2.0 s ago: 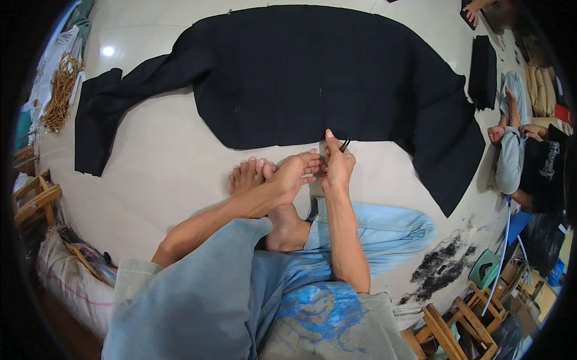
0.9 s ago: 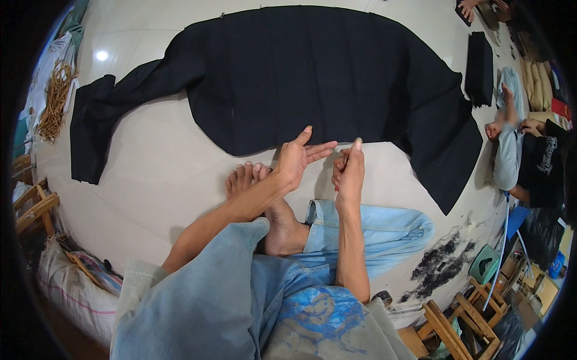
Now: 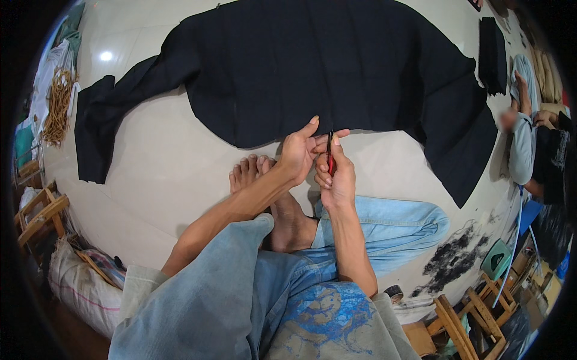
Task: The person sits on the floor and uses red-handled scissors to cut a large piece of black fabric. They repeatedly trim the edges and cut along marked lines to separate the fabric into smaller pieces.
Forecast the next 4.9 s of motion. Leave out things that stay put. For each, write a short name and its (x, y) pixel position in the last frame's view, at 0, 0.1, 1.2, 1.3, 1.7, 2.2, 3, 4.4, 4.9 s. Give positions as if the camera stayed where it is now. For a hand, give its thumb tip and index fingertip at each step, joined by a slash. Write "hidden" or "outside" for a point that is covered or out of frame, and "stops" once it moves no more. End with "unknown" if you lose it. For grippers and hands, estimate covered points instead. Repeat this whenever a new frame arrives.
large black fabric: (293, 67) (292, 68) (279, 62) (280, 61) (275, 95) stops
red-handled scissors: (331, 157) (330, 158) (368, 142) (358, 119) (355, 152) (309, 105) (309, 102) (318, 104) hidden
left hand: (312, 116)/(343, 131) (312, 116)/(343, 132) (252, 84)/(247, 57) (243, 81)/(232, 54) (235, 144)/(220, 123) (302, 117)/(294, 76) unknown
right hand: (341, 138)/(319, 148) (341, 138)/(319, 149) (361, 124)/(361, 132) (350, 106)/(357, 113) (345, 135)/(358, 146) (321, 87)/(302, 108) (317, 87)/(308, 110) (332, 98)/(323, 118) (320, 91)/(313, 91)

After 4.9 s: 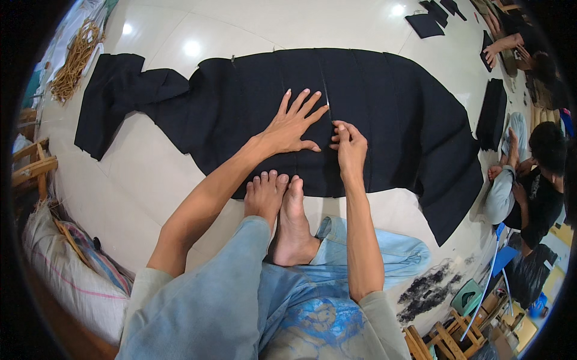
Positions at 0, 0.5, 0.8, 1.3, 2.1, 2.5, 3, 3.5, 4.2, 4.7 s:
right hand: (341, 126)/(334, 124) (331, 120)/(332, 125) (331, 119)/(334, 124) (336, 120)/(334, 125) (337, 120)/(334, 123) (333, 119)/(335, 124) (349, 117)/(346, 121) (379, 111)/(379, 114) (336, 134)/(349, 133) (369, 115)/(365, 108)

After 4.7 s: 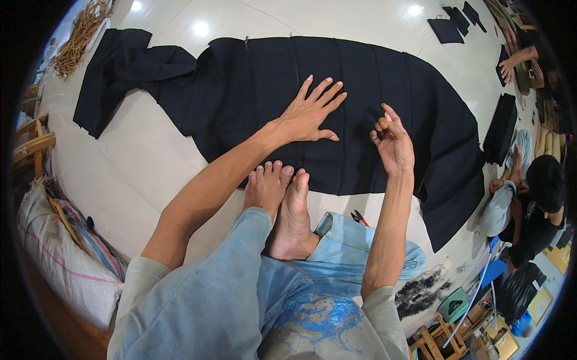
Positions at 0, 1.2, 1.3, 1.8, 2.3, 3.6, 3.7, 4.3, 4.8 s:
right hand: (387, 115)/(383, 107) (385, 122)/(380, 130) (389, 126)/(379, 131) (394, 160)/(381, 137) (394, 222)/(368, 206) (409, 266)/(372, 265) (416, 264)/(378, 266) (408, 189)/(412, 181) (353, 128)/(356, 132)

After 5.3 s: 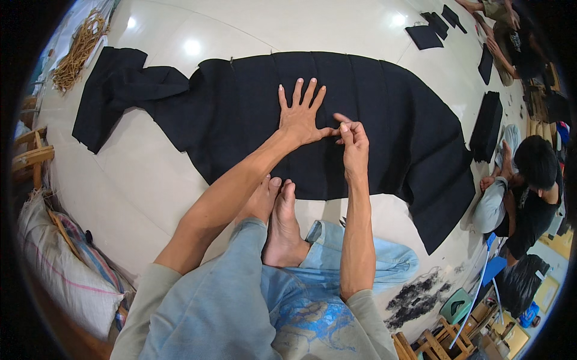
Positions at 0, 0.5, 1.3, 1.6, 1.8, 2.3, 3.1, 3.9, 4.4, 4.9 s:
right hand: (344, 124)/(340, 128) (361, 190)/(358, 197) (329, 151)/(346, 136) (335, 137)/(338, 137) (339, 120)/(338, 127) (340, 121)/(337, 132) (329, 129)/(332, 135) (340, 214)/(345, 224) (380, 129)/(368, 132) (332, 122)/(333, 128)

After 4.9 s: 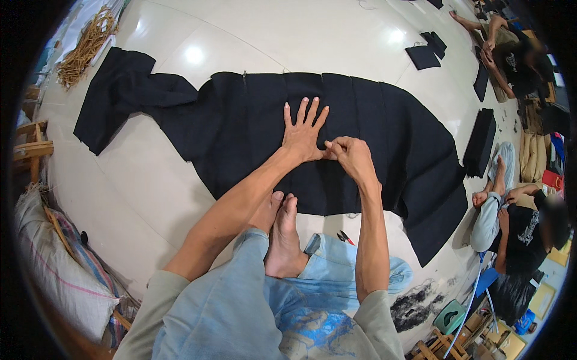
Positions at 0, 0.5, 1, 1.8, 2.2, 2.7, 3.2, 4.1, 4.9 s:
left hand: (329, 157)/(326, 107) (334, 160)/(325, 108) (331, 86)/(322, 76) (325, 81)/(318, 80) (325, 82)/(316, 79) (324, 83)/(315, 79) (326, 83)/(316, 82) (328, 92)/(321, 68) (323, 218)/(345, 195)
right hand: (333, 140)/(334, 146) (349, 161)/(339, 172) (335, 148)/(341, 152) (337, 166)/(338, 177) (336, 190)/(338, 204) (335, 215)/(337, 226) (334, 230)/(337, 239) (413, 249)/(420, 241) (343, 111)/(340, 120)

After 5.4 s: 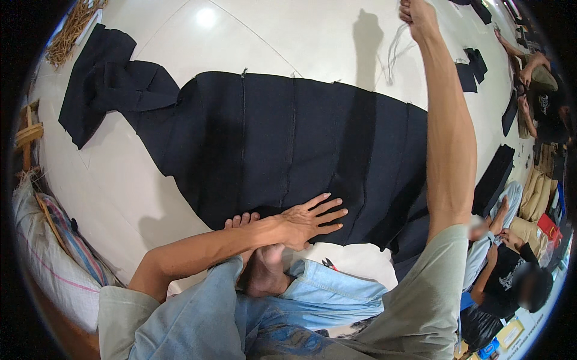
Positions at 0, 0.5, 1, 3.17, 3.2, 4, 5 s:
left hand: (309, 250)/(341, 228) (311, 244)/(338, 223) (304, 245)/(338, 222) (310, 239)/(342, 218) (309, 240)/(341, 219) (310, 240)/(339, 220) (306, 227)/(326, 205)
right hand: outside/(396, 5) (355, 177)/(363, 187) (352, 78)/(353, 96) (356, 123)/(355, 141) (357, 119)/(356, 136) (340, 184)/(347, 170) (347, 146)/(346, 157)

